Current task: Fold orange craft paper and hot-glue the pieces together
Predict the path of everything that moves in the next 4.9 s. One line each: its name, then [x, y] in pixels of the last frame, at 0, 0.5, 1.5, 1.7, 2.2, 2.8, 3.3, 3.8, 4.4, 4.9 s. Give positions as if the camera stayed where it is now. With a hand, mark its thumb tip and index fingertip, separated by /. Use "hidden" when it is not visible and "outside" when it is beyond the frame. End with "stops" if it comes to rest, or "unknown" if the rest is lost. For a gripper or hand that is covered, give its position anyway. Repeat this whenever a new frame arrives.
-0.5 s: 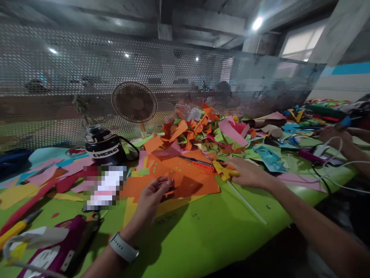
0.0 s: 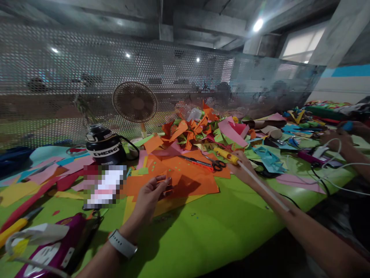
orange paper piece with green dots: [158, 169] [152, 166] [152, 167] [152, 167] [152, 166] [155, 166] [151, 166] [152, 165] [150, 166] [147, 166]
yellow hot glue gun: [228, 157] [189, 167] [189, 168] [189, 168] [188, 169] [186, 177] [213, 162] [223, 169] [220, 168] [220, 168]
left hand: [172, 180]/[168, 178] [168, 176]/[165, 176] [169, 175]/[168, 175] [169, 176]/[168, 175] [169, 176]/[167, 175] [169, 178]/[167, 175] [164, 176]/[161, 175] [165, 176]/[162, 175] [165, 176]/[161, 176] [162, 175]/[159, 174]
right hand: [228, 163]/[224, 160] [183, 176]/[183, 174] [185, 178]/[182, 173] [185, 178]/[182, 173] [185, 178]/[182, 176] [186, 180]/[193, 182] [218, 170]/[212, 160] [230, 173]/[222, 165] [217, 170]/[215, 160] [212, 169]/[211, 156]

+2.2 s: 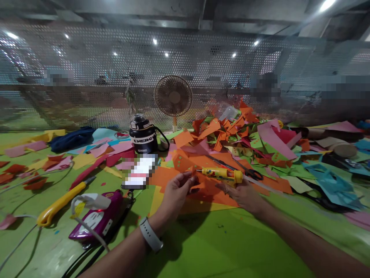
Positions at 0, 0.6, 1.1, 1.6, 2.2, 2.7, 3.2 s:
orange paper piece with green dots: [183, 163] [186, 164] [181, 162] [182, 162] [181, 163] [178, 161] [175, 160]
yellow hot glue gun: [221, 175] [218, 183] [251, 172] [261, 183] [257, 181] stops
left hand: [200, 177]/[196, 175] [199, 180]/[196, 175] [194, 176]/[190, 173] [195, 177]/[190, 174] [195, 177]/[189, 174] [192, 174]/[187, 172] [188, 171]/[185, 171]
right hand: [216, 184]/[212, 180] [217, 187]/[223, 190] [255, 183]/[248, 170] [269, 190]/[258, 177] [251, 182]/[248, 170] [246, 180]/[244, 164] [205, 172]/[206, 162]

